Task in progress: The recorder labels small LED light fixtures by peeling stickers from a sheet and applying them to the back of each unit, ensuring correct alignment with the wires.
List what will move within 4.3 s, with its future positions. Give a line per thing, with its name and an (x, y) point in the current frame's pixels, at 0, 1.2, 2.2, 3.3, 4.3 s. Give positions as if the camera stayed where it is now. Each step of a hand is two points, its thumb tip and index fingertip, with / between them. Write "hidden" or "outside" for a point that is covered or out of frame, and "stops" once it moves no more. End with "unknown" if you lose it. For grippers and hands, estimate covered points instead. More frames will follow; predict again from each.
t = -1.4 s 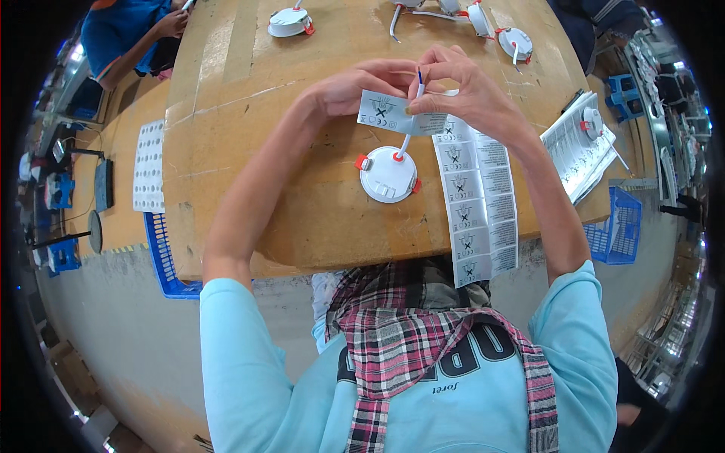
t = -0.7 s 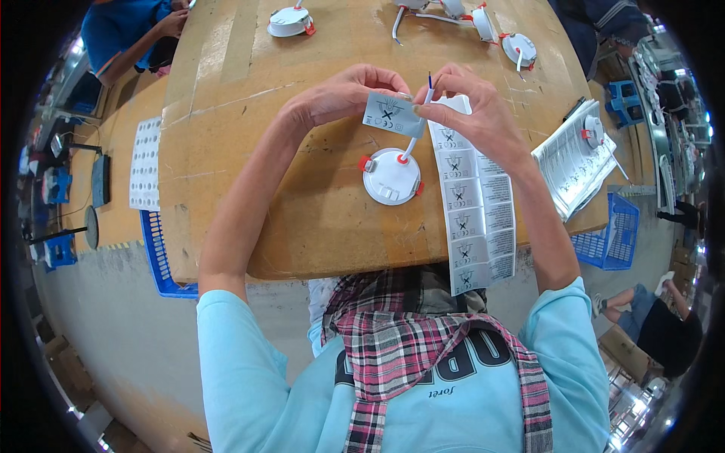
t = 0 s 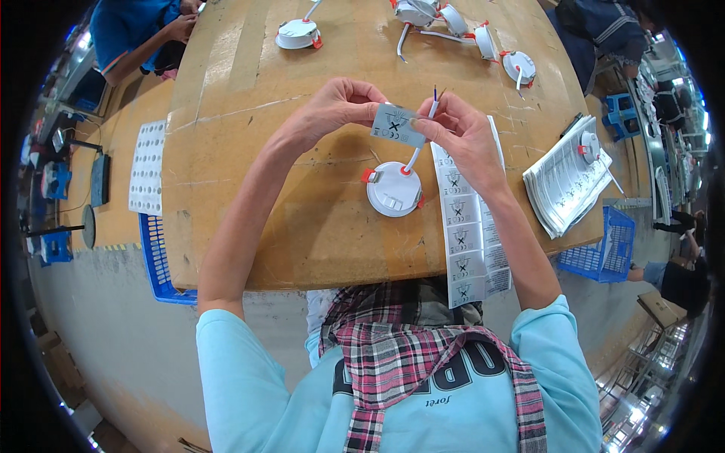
white round LED fixture with red clips and cable: (394, 188) (389, 190) (393, 186) (411, 180) (413, 180)
left hand: (389, 108)/(386, 114) (389, 112)/(387, 116) (383, 110)/(378, 114) (394, 108)/(391, 109) (397, 106)/(402, 94)
right hand: (416, 122)/(419, 121) (416, 123)/(415, 114) (413, 132)/(406, 102) (428, 120)/(429, 104) (434, 117)/(438, 104)

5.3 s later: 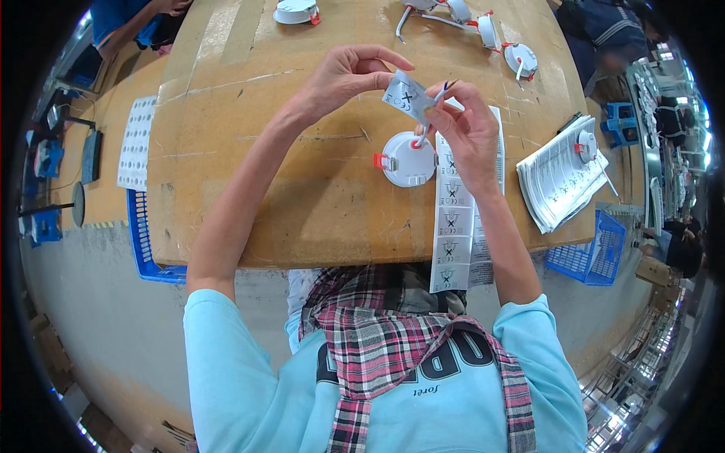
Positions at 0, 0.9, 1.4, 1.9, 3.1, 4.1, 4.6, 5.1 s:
white round LED fixture with red clips and cable: (408, 160) (418, 156) (402, 156) (403, 161) (388, 146) (380, 166) stops
silver printed sticker label: (408, 97) (428, 109) (390, 97) (387, 108) (428, 189) (393, 152) (391, 125) (384, 96)
left hand: (398, 78)/(407, 68) (412, 93)/(412, 44) (403, 80)/(414, 53) (420, 86)/(422, 51) (383, 126)/(375, 126) (379, 146)/(377, 147) (370, 127)/(370, 125) (362, 96)/(363, 96)
right hand: (427, 109)/(434, 95) (444, 118)/(440, 130) (468, 146)/(459, 149) (408, 100)/(412, 85) (438, 183)/(440, 177) (436, 151)/(434, 105) (423, 125)/(423, 106) (415, 95)/(416, 80)

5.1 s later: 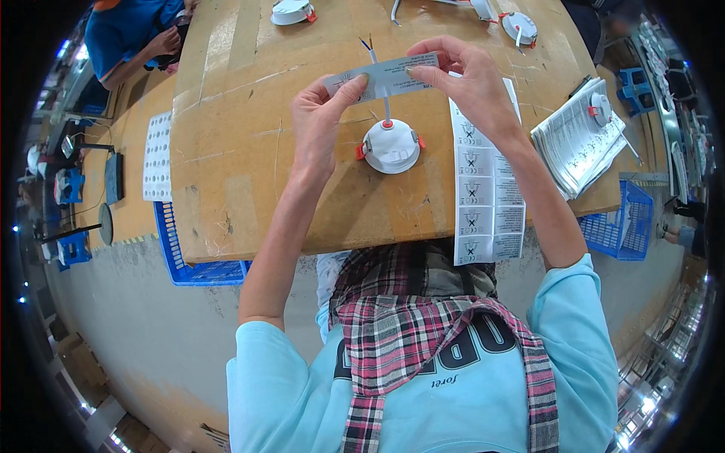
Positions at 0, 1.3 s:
left hand: (361, 81)/(363, 82) (374, 80)/(381, 77)
right hand: (413, 73)/(412, 59) (418, 48)/(422, 33)

